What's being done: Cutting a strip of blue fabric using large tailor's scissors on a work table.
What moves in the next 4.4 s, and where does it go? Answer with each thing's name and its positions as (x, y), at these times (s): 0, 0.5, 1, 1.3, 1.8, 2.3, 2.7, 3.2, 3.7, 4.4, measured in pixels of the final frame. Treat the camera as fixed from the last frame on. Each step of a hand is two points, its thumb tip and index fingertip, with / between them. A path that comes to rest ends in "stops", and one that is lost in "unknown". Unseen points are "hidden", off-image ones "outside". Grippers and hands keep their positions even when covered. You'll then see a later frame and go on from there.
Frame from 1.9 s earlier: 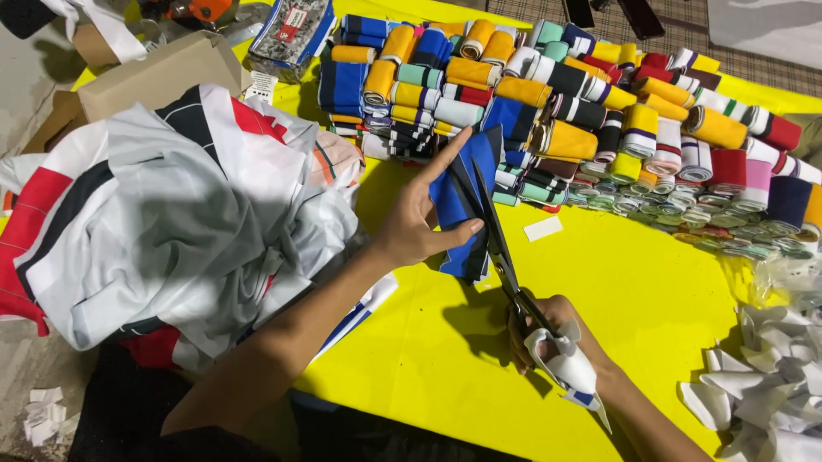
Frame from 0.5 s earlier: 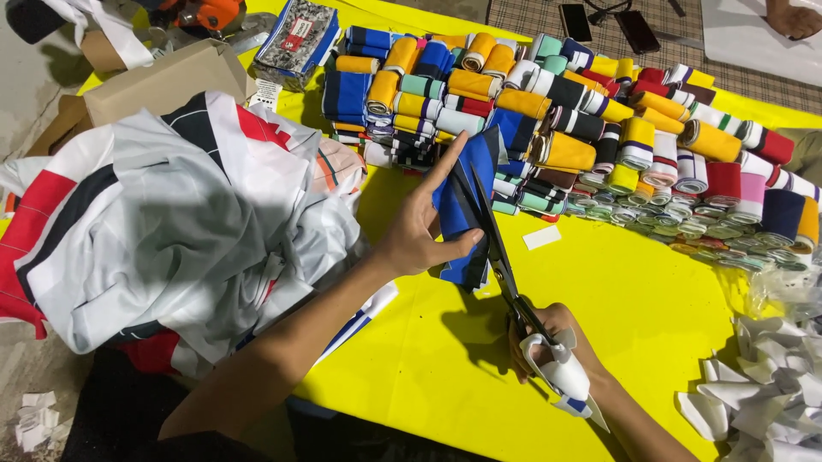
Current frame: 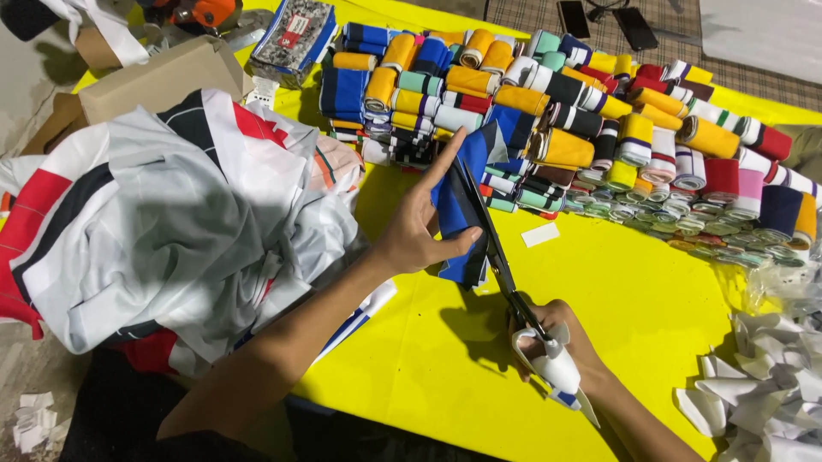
left hand: (482, 232)/(464, 128) (477, 214)/(468, 133) (485, 226)/(465, 134) (484, 228)/(461, 135) (487, 229)/(463, 135) (474, 209)/(466, 138) (473, 206)/(465, 139) (477, 217)/(466, 140) stops

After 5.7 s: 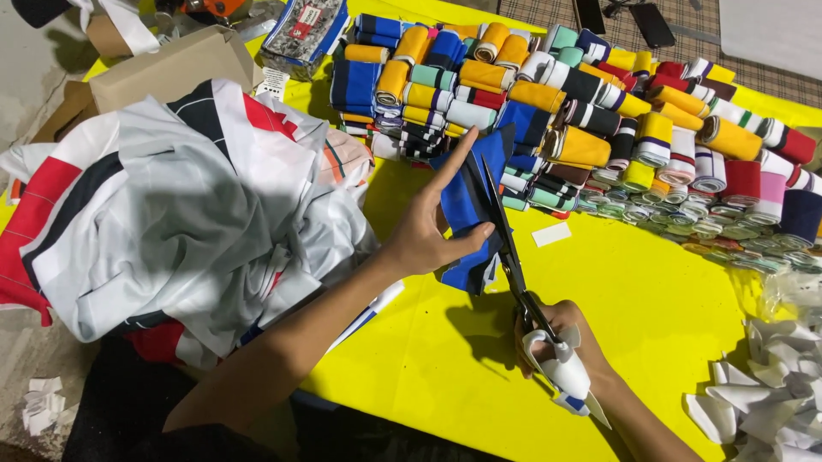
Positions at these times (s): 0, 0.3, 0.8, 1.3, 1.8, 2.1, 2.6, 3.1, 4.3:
left hand: (495, 226)/(476, 130) (493, 229)/(473, 129) (497, 234)/(475, 130) (499, 239)/(473, 131) (482, 200)/(463, 121) (484, 198)/(473, 130) (490, 215)/(478, 133) (494, 220)/(477, 132) (498, 227)/(479, 126)

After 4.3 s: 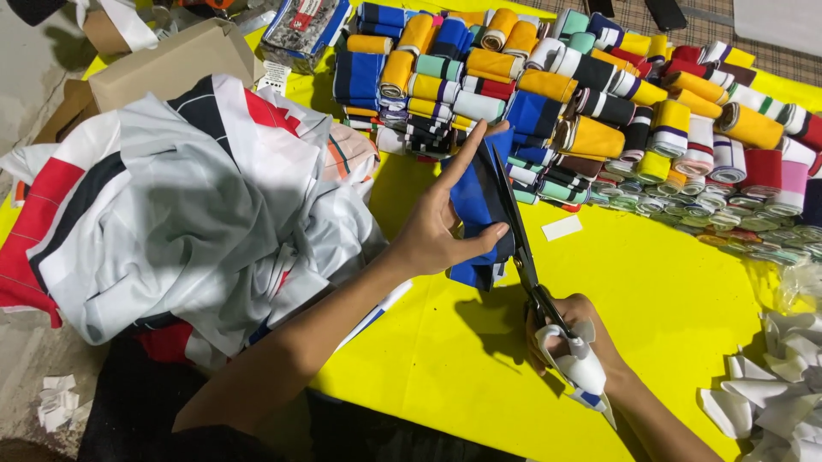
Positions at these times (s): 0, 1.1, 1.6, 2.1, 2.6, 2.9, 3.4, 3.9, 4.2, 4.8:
blue and black fabric strip: (480, 208) (485, 215) (490, 216) (491, 216) (489, 218) (491, 219) (490, 219) (490, 221) (491, 220) (494, 228)
left hand: (507, 224)/(486, 118) (514, 235)/(481, 125) (516, 242)/(485, 134) (513, 244)/(486, 139) (512, 249)/(486, 141) (513, 249)/(488, 140) (512, 248)/(487, 139) (508, 253)/(488, 143) (510, 254)/(489, 140) (512, 263)/(496, 153)
right hand: (545, 341)/(542, 356) (540, 340)/(541, 354) (551, 342)/(543, 351) (541, 336)/(541, 356) (557, 344)/(549, 352) (569, 347)/(550, 354) (543, 334)/(547, 354) (545, 338)/(544, 351) (536, 331)/(546, 357) (556, 332)/(552, 346)

